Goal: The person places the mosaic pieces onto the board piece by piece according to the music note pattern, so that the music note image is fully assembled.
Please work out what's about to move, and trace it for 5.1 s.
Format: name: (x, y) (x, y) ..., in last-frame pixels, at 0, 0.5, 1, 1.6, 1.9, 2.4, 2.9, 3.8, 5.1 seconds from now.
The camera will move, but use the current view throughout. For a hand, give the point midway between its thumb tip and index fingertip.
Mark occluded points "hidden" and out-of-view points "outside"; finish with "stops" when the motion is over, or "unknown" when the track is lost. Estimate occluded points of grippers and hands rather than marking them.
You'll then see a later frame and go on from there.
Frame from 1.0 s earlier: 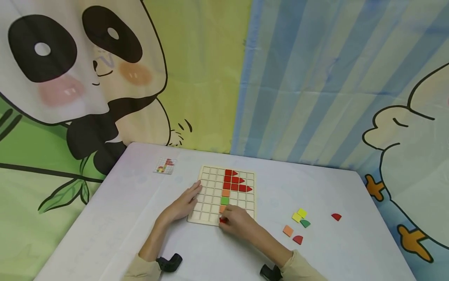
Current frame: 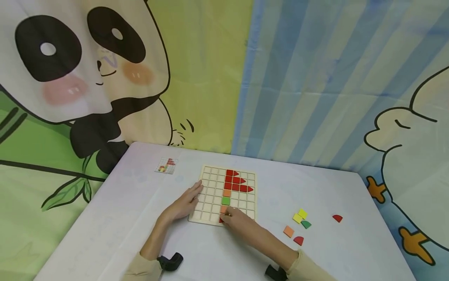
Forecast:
yellow square tile: (303, 214) (303, 214) (303, 214) (302, 213) (305, 207) (306, 206) (249, 214) (212, 219) (214, 217)
right hand: (221, 224) (282, 219) (299, 225) (305, 219) (307, 216) (305, 211) (248, 217) (213, 224) (230, 228)

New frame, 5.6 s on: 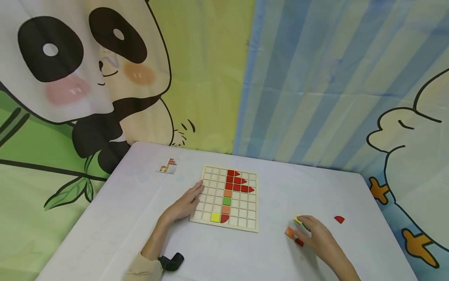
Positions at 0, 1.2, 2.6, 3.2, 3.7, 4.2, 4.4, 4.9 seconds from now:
yellow square tile: (298, 219) (297, 218) (223, 209) (215, 208) stops
right hand: (293, 228) (297, 226) (221, 214) (215, 213) (214, 213) (216, 215) (232, 219) (333, 215)

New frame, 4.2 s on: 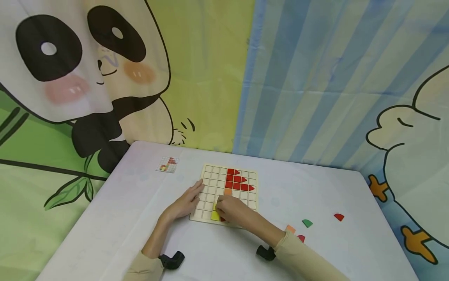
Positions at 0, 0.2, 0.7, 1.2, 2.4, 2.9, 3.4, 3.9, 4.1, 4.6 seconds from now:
red quarter-circle tile: (339, 217) (339, 217) (338, 217) (338, 216) (247, 199) (219, 197) stops
right hand: (216, 214) (232, 218) (333, 213) (341, 224) (243, 202) (215, 202) (214, 204) (215, 203) (217, 202) (263, 212)

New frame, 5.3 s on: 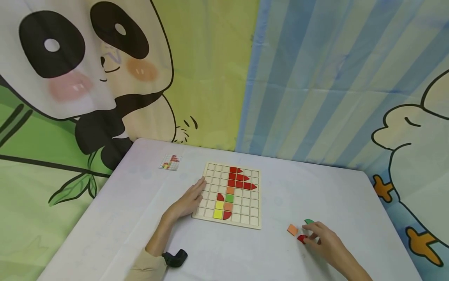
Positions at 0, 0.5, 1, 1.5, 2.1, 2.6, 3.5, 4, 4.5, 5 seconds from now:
red quarter-circle tile: (302, 238) (301, 238) (290, 228) (225, 208) (210, 197) stops
right hand: (301, 238) (300, 245) (289, 235) (224, 214) (209, 201) (210, 203) (311, 225) (309, 229) (306, 227) (306, 225)

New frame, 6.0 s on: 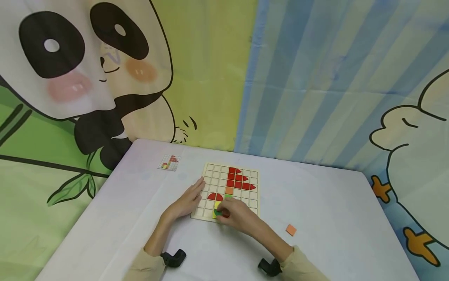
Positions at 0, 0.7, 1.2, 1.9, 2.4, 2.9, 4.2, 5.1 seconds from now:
green quarter-circle tile: (217, 212) (208, 212) stops
orange square tile: (291, 229) (291, 229) (291, 229) (291, 230) (291, 230) (272, 221) (208, 204) (208, 204)
right hand: (218, 217) (208, 218) (206, 216) (262, 223) (287, 234) (266, 223) (204, 207) (207, 212)

